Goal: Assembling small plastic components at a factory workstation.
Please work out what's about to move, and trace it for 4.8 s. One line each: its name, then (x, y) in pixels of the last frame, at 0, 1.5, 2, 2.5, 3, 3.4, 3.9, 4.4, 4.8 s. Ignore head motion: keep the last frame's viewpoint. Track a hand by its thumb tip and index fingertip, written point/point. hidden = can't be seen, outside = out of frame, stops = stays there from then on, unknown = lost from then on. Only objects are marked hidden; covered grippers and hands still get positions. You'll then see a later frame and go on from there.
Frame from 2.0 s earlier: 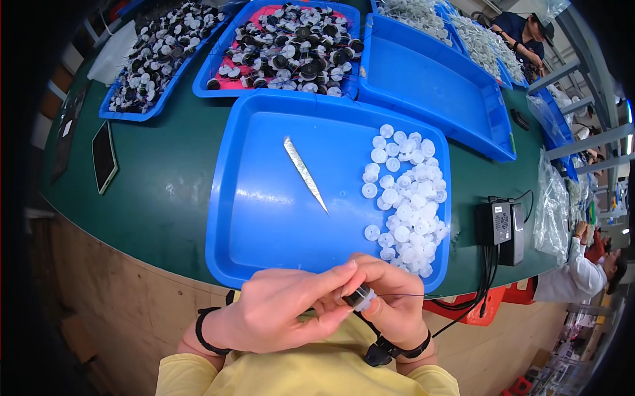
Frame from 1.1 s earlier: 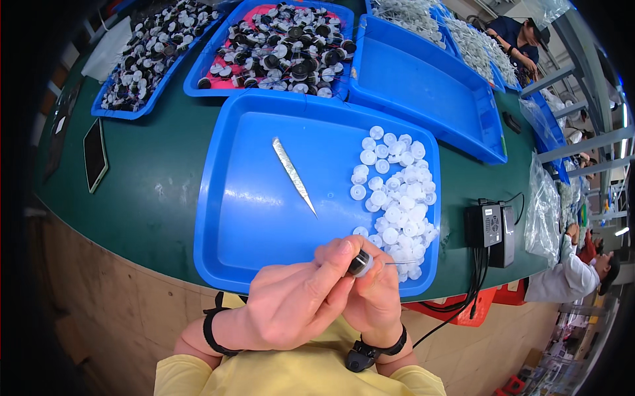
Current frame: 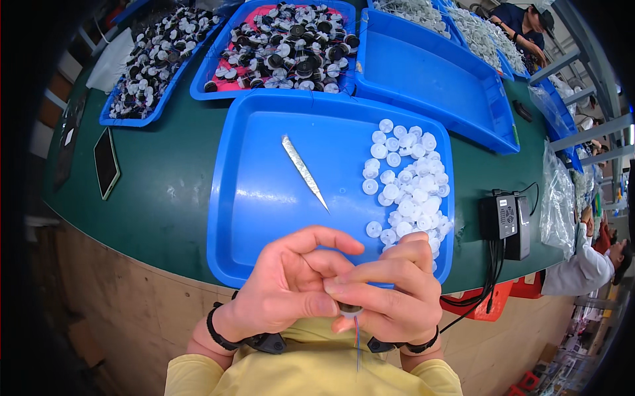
small black and white wired component: (349, 307) (346, 290) (352, 291) (359, 305) (391, 279) (404, 250) (466, 149) (470, 132) (474, 115)
shallow blue tray of white caps: (330, 187) (330, 187) (330, 187) (330, 187) (330, 187) (330, 187) (344, 185) (342, 179) (339, 190)
empty deep blue tray: (437, 79) (437, 79) (437, 79) (437, 79) (437, 79) (437, 79) (436, 81) (447, 88) (461, 84)
left hand: (338, 304)/(355, 244) (343, 315)/(348, 277) (354, 312)/(341, 277) (351, 314)/(358, 283) (302, 282)/(292, 239) (214, 237)/(205, 220) (215, 220)/(213, 216) (217, 221)/(213, 213) (239, 239)/(223, 226)
right hand: (348, 307)/(343, 284) (373, 285)/(345, 311) (372, 275)/(325, 294) (376, 315)/(334, 293) (393, 296)/(368, 278) (391, 256)/(384, 244) (461, 151)/(463, 141) (470, 161)/(476, 151) (464, 118)/(468, 116)

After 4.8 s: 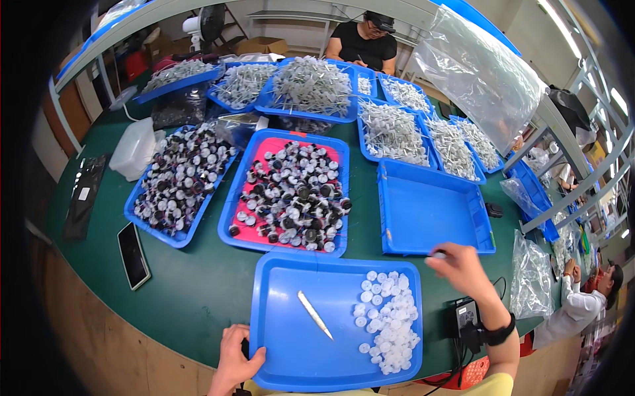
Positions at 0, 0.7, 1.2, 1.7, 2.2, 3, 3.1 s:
shallow blue tray of white caps: (337, 322) (328, 321) (324, 320) (317, 313) (313, 307) (355, 276) (355, 276)
left hand: (262, 348)/(250, 339) (254, 351)/(243, 339) (252, 353)/(241, 339) (245, 345)/(238, 335) (252, 332)/(241, 319) (197, 313)/(177, 303) (175, 301)/(155, 292)
right hand: (429, 261)/(434, 256) (452, 297)/(450, 286) (407, 339)/(410, 325) (421, 345)/(432, 327) (440, 336)/(482, 313) (462, 317)/(494, 292) (464, 316)/(495, 291)

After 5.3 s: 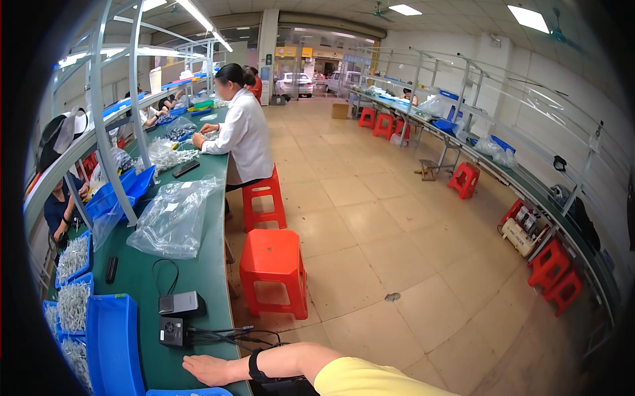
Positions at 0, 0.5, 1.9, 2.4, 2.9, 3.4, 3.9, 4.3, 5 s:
shallow blue tray of white caps: (189, 393) (189, 393) (189, 393) (189, 393) (189, 393) (189, 393) outside outside outside

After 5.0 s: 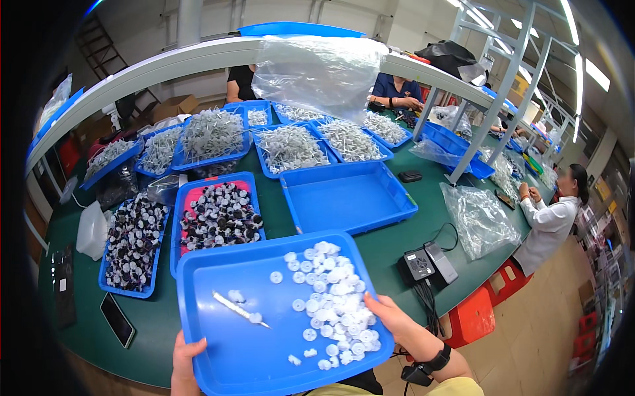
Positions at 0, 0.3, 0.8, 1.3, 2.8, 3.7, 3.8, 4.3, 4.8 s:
shallow blue tray of white caps: (283, 312) (333, 292) (352, 285) (320, 289) (302, 287) (107, 197) (97, 188) (85, 79) (103, 78)
left hand: (204, 338)/(205, 318) (212, 259)/(244, 269) (249, 307)/(271, 283) (231, 338)/(247, 308) (249, 352)/(253, 334) unknown
right hand: (365, 296)/(350, 298) (427, 297)/(411, 295) (450, 292)/(433, 288) (425, 250)/(404, 252) (307, 320)/(302, 300) (423, 283)/(421, 280) (423, 283)/(421, 280) (417, 281)/(416, 279) (392, 291)/(392, 289)

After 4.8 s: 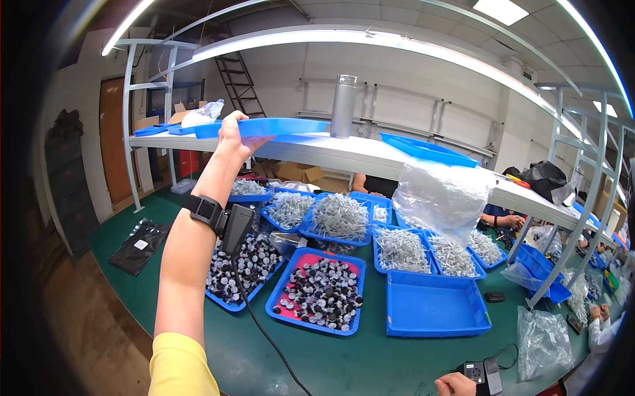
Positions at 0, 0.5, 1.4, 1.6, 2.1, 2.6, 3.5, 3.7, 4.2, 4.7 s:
empty deep blue tray: (436, 305) (436, 305) (436, 305) (435, 312) (431, 317) (430, 317) (434, 320) stops
left hand: (246, 116)/(252, 119) (259, 121)/(263, 125) (237, 260)/(275, 229) (273, 316)/(292, 302) (326, 340)/(339, 319) (347, 308)/(352, 295) (326, 253)/(336, 237) (359, 272)/(377, 265) (403, 300)/(407, 275) (389, 308)/(401, 274)
right hand: (444, 383)/(445, 381) (430, 385)/(432, 383) (407, 349)/(414, 331) (401, 355)/(412, 342) (397, 356)/(409, 345) (398, 356)/(411, 345) (392, 355)/(407, 339) (389, 353)/(406, 338) (386, 352)/(400, 341) (381, 350)/(396, 339)

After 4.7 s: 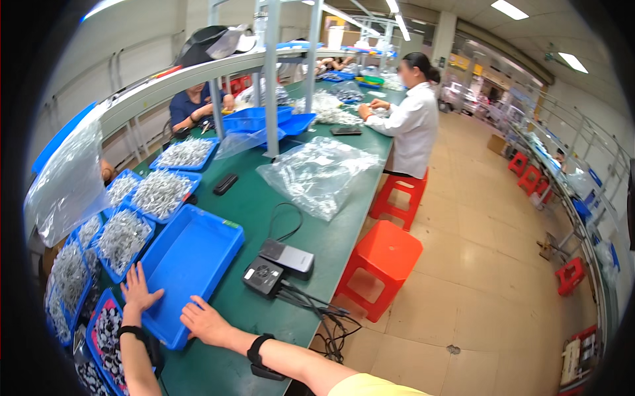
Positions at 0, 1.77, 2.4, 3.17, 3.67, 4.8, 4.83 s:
right hand: (192, 338)/(185, 319) (192, 338)/(187, 317) (193, 337)/(186, 318) (194, 335)/(187, 317) (185, 325)/(183, 315) (184, 331)/(180, 311) (183, 331)/(180, 311)

